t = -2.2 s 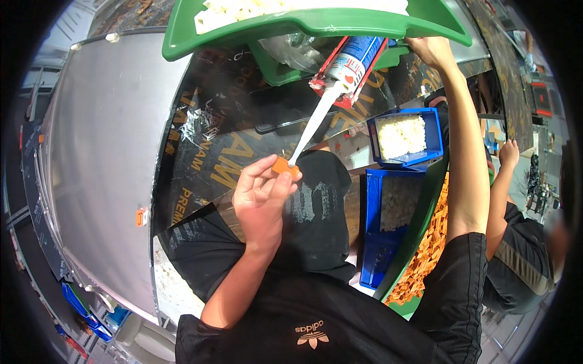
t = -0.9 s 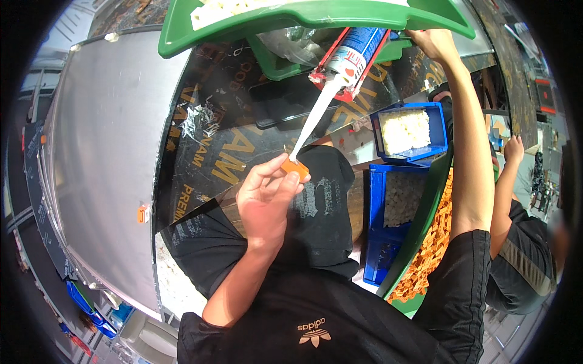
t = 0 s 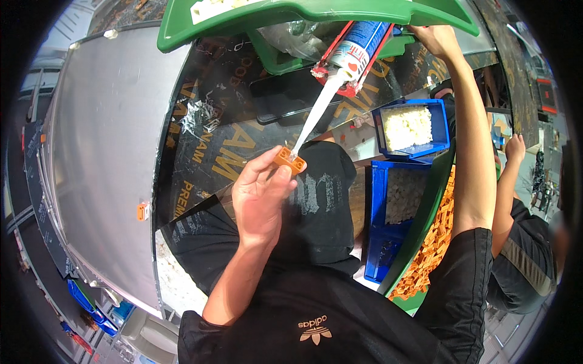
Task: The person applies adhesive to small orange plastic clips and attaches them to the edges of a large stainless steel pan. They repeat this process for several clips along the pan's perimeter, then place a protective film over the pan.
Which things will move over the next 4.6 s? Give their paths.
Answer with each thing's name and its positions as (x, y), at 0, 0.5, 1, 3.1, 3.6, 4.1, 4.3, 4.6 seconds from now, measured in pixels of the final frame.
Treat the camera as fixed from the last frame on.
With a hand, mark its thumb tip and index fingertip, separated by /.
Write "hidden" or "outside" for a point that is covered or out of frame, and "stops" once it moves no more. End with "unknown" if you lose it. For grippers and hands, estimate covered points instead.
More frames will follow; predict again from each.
small orange plastic clip: (291, 160) (277, 154) (226, 157) (281, 149) (242, 139) (213, 191) (217, 199) (213, 213)
left hand: (281, 168)/(274, 146) (272, 167)/(256, 144) (223, 169)/(208, 143) (281, 163)/(266, 146) (239, 154)/(226, 138) (202, 199)/(203, 170) (205, 207)/(207, 179) (206, 223)/(199, 200)

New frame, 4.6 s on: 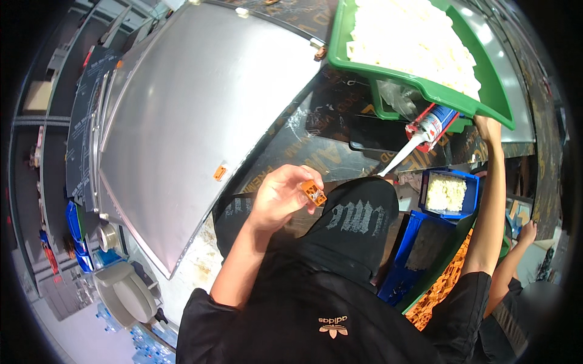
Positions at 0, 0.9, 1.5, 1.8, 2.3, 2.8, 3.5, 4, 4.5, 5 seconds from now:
small orange plastic clip: (313, 193) (269, 222) (334, 201) (372, 180) (371, 179) (374, 177) (359, 176) (367, 171) (366, 169) (367, 166)
left hand: (303, 199)/(308, 179) (257, 223)/(271, 207) (328, 205)/(331, 192) (367, 184)/(367, 172) (368, 181)/(369, 171) (369, 179)/(372, 169) (351, 178)/(356, 166) (359, 175)/(362, 162) (360, 174)/(361, 160) (358, 171)/(361, 157)
right hand: (473, 105)/(478, 100) (450, 170)/(466, 153) (385, 211)/(393, 204) (415, 193)/(420, 192) stops

